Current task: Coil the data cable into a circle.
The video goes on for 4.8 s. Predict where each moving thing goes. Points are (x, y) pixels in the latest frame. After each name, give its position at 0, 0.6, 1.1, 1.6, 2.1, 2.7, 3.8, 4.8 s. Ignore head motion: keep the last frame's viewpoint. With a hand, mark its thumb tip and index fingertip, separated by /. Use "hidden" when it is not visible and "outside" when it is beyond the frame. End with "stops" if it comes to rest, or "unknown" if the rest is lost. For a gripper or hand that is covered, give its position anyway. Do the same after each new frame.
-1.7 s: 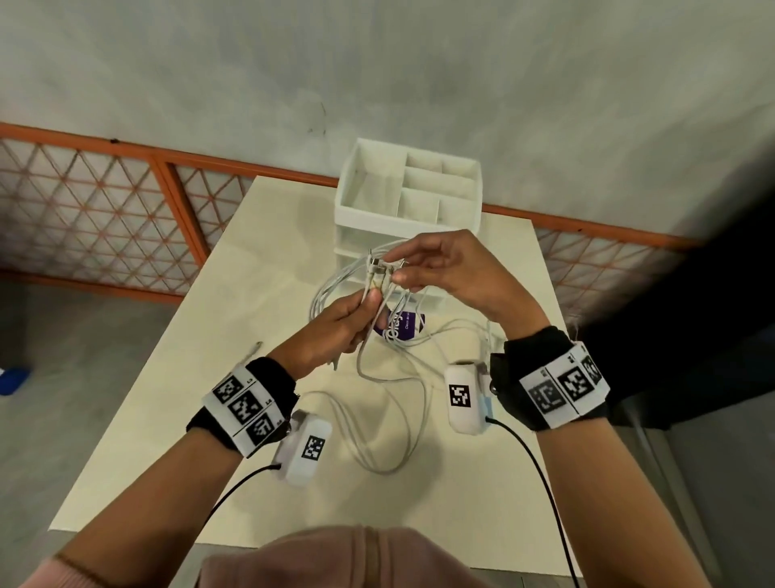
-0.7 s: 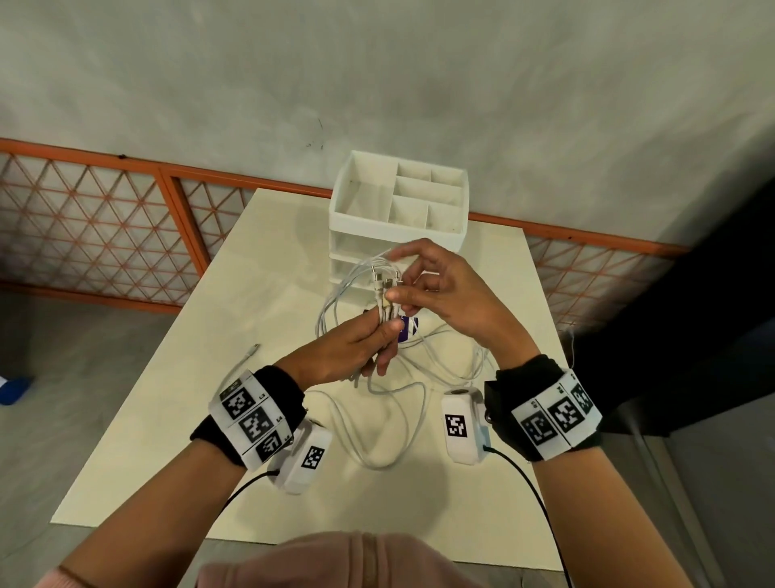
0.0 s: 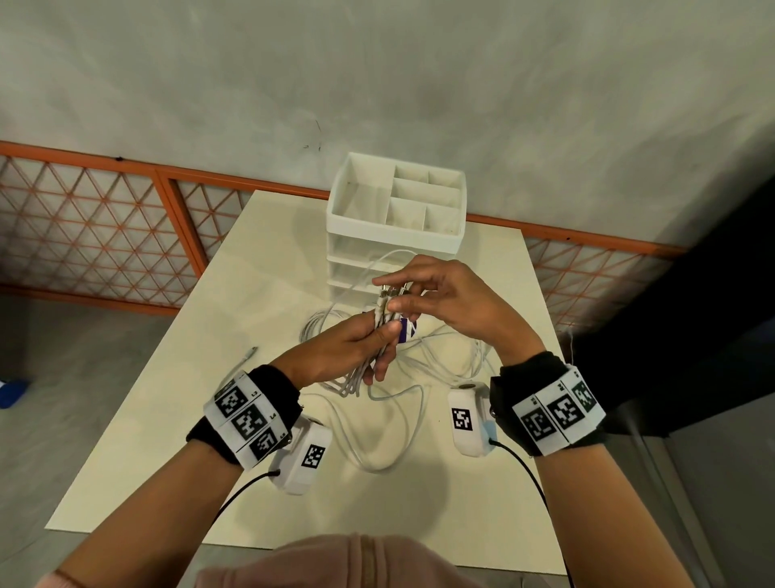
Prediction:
bunch of white data cables: (380, 323) (379, 321) (326, 318) (381, 302) (373, 260) (393, 278) (399, 292) (396, 335)
left hand: (399, 321)/(390, 356) (403, 299)/(394, 336) (311, 207)/(314, 249) (371, 343)/(359, 327) (308, 243)/(306, 253) (377, 297)/(381, 252) (370, 267)/(364, 258) (367, 272)/(368, 277)
right hand: (387, 303)/(373, 274) (381, 289)/(380, 238) (313, 352)/(341, 359) (387, 306)/(402, 314) (432, 317)/(452, 327) (425, 255)/(434, 302) (487, 375)/(511, 362) (365, 267)/(406, 289)

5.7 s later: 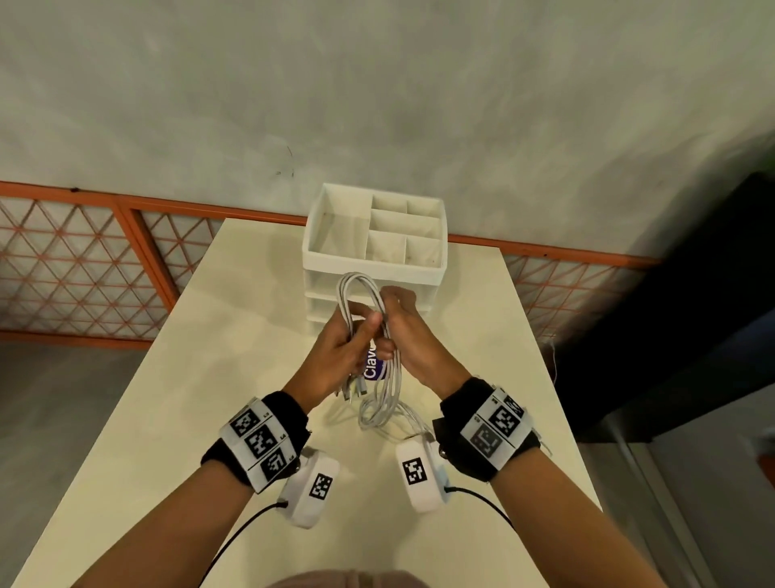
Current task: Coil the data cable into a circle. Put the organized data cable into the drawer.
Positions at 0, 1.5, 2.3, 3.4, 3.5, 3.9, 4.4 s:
bunch of white data cables: (378, 358) (347, 359) (403, 344) (416, 351) (428, 350) (398, 327) (400, 331)
left hand: (379, 313)/(380, 327) (338, 284)/(336, 308) (400, 313)/(395, 332) (420, 308)/(431, 382) (451, 347)/(427, 393) (408, 327)/(396, 362) (425, 311)/(432, 335)
right hand: (380, 292)/(376, 294) (417, 365)/(405, 380) (421, 326)/(409, 321) (415, 282)/(440, 312) (412, 289)/(432, 281) (463, 274)/(443, 305) (427, 295)/(406, 311)

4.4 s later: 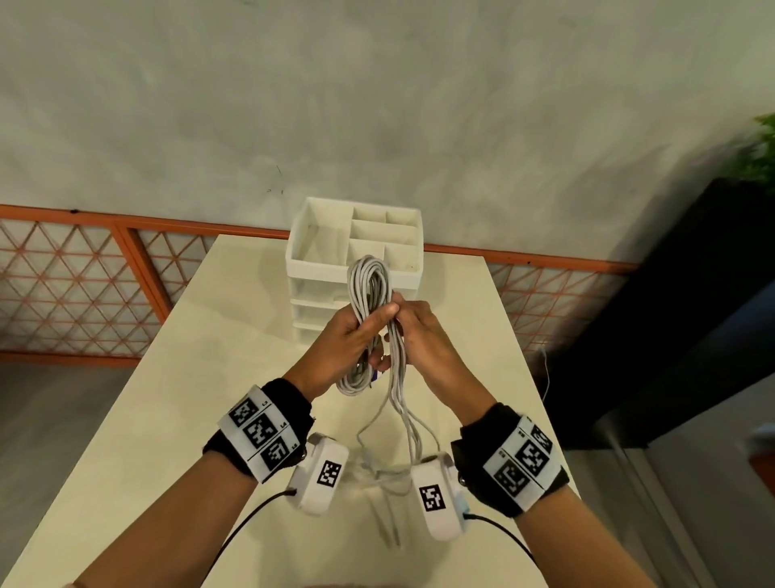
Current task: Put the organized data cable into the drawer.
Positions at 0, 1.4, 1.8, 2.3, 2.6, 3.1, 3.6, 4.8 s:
bunch of white data cables: (371, 325) (326, 326) (362, 323) (363, 329) (364, 334) (385, 344) (345, 332) (348, 344)
left hand: (392, 306)/(400, 329) (310, 267)/(315, 285) (385, 292)/(388, 319) (391, 298)/(379, 341) (385, 305)/(375, 346) (419, 354)/(389, 364) (370, 316)/(365, 343) (376, 333)/(380, 336)
right hand: (394, 291)/(376, 307) (380, 382)/(355, 346) (388, 337)/(386, 321) (375, 337)/(412, 300) (404, 298)/(430, 337) (374, 296)/(394, 314) (401, 286)/(382, 267) (370, 303)/(367, 286)

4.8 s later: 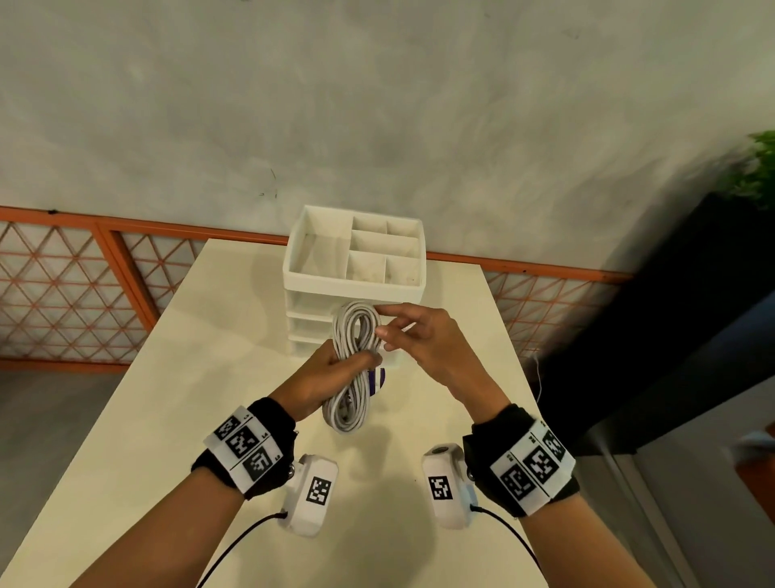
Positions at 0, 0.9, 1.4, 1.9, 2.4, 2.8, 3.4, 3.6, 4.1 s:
bunch of white data cables: (352, 366) (380, 357) (380, 374) (377, 392) (406, 385) (397, 352) (353, 344) stops
clear plastic drawer: (317, 348) (317, 348) (317, 348) (317, 348) (317, 348) (349, 330) (333, 333) (333, 331) (330, 327)
left hand: (381, 355)/(384, 356) (407, 348)/(408, 347) (387, 308)/(378, 322) (380, 330)/(365, 347) (330, 318)/(344, 334) (326, 347)/(354, 364) (322, 360)/(351, 369) stops
right hand: (376, 324)/(373, 305) (362, 398)/(364, 399) (372, 411)/(374, 408) (370, 415)/(379, 401) (403, 406)/(405, 408) (398, 375)/(388, 353) (359, 360)/(355, 356) (357, 362)/(354, 356) (356, 356)/(362, 359)

